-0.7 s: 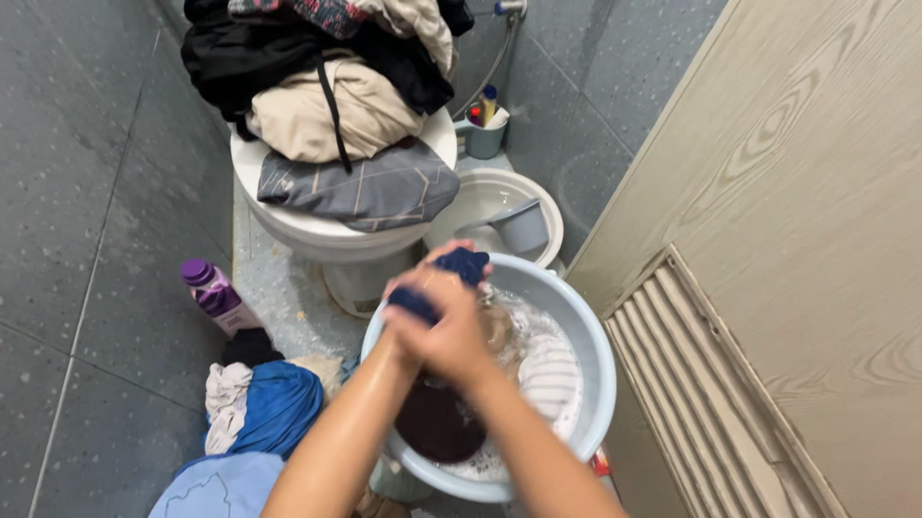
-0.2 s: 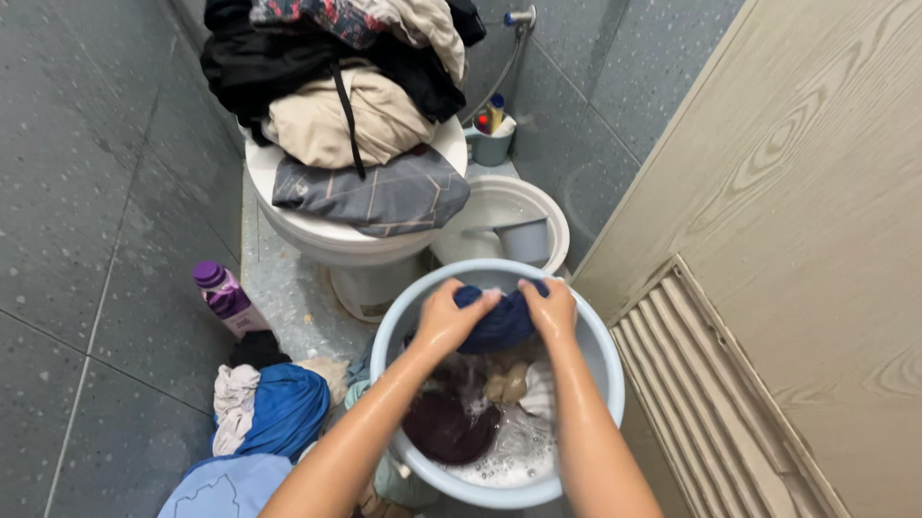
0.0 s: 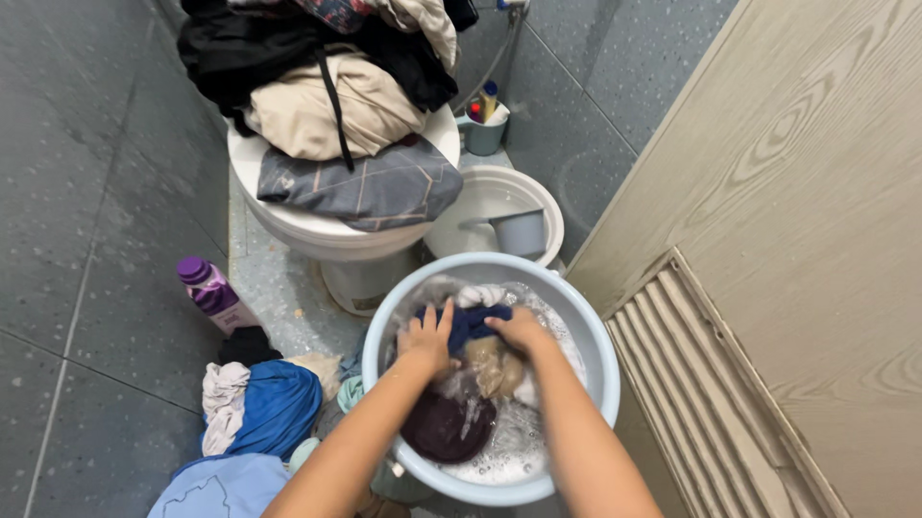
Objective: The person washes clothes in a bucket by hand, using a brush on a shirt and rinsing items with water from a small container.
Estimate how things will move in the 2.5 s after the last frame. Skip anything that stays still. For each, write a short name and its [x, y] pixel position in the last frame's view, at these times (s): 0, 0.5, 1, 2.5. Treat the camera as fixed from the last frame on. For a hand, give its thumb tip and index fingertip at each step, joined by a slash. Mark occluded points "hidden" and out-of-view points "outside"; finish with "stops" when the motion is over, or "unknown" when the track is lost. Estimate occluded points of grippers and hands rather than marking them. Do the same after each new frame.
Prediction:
navy blue garment: [470, 322] [477, 307] [504, 294] outside
left hand: [461, 367]/[447, 299] [461, 343]/[444, 280] [481, 304]/[485, 274] [277, 206]/[254, 184]
right hand: [490, 323]/[499, 322] [487, 304]/[494, 294] [516, 256]/[500, 269] outside

